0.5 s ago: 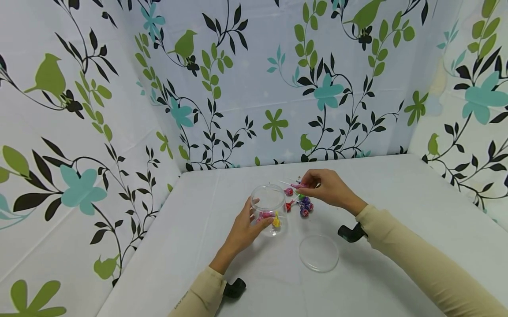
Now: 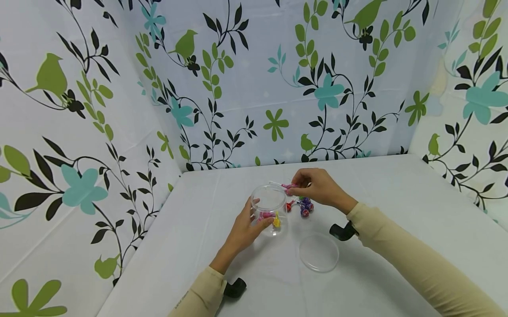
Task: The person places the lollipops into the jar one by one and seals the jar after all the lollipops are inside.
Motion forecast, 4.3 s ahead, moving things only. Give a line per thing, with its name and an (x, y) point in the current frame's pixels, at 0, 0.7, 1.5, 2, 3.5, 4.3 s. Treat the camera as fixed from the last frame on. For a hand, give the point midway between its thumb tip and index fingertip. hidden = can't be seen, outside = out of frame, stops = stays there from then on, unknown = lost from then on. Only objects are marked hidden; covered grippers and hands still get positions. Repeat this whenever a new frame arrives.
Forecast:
pink lollipop: (290, 187) (280, 190) (283, 220) stops
right hand: (286, 190) (275, 194) (285, 191) (301, 194) (304, 207) (307, 203)

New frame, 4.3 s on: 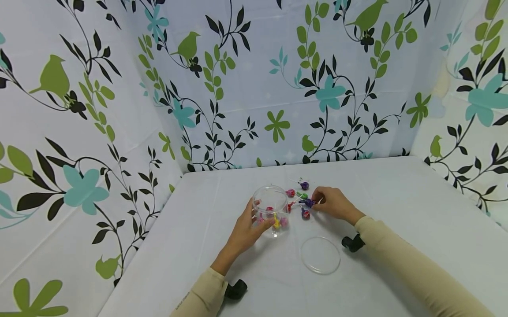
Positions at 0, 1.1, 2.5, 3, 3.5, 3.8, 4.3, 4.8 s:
purple lollipop: (311, 203) (310, 192) (291, 188) (286, 190) (282, 192) (278, 195) (267, 231) (267, 231)
right hand: (308, 204) (308, 193) (287, 192) (281, 194) (276, 196) (274, 199) (272, 199) (289, 193)

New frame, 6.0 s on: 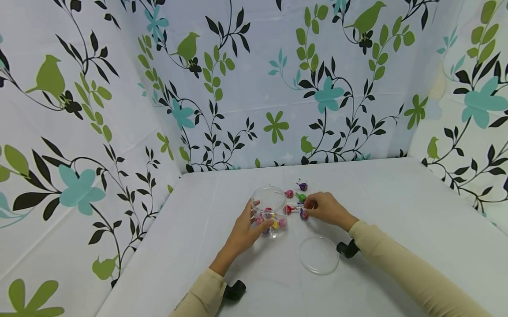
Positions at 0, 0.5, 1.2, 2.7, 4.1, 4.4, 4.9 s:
purple and pink lollipop: (304, 215) (304, 213) (306, 210) (301, 190) (282, 191) (280, 194) (275, 197)
right hand: (300, 210) (299, 215) (300, 213) (295, 192) (276, 194) (274, 197) (271, 199)

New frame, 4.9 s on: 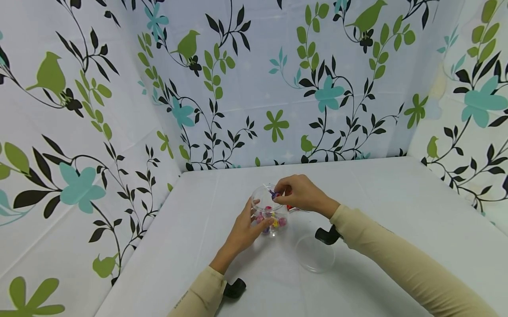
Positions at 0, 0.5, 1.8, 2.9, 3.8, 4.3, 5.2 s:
purple and pink lollipop: (275, 195) (275, 216) stops
purple lollipop: (307, 204) (307, 204) (307, 204) (306, 203) (307, 202) (310, 198) (308, 188)
right hand: (271, 198) (282, 192) (300, 199) (300, 200) (301, 203) (304, 199) (302, 191)

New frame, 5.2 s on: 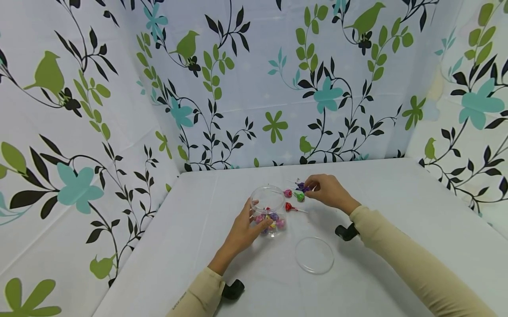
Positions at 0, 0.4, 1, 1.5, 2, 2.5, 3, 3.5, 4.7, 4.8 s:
purple lollipop: (306, 188) (302, 186) (295, 185) (288, 187) (282, 190) (278, 214) stops
right hand: (301, 191) (297, 189) (289, 188) (282, 191) (277, 194) (276, 193) (290, 190) (293, 198) (292, 208) (292, 209)

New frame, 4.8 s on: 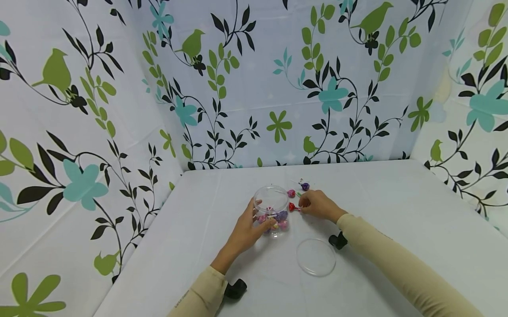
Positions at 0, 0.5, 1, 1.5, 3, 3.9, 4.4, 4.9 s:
red lollipop: (292, 207) (292, 207) (294, 197) (294, 187) (265, 197) (263, 216) stops
right hand: (295, 209) (297, 210) (299, 202) (301, 194) (273, 198) (283, 185) (297, 189) (299, 193)

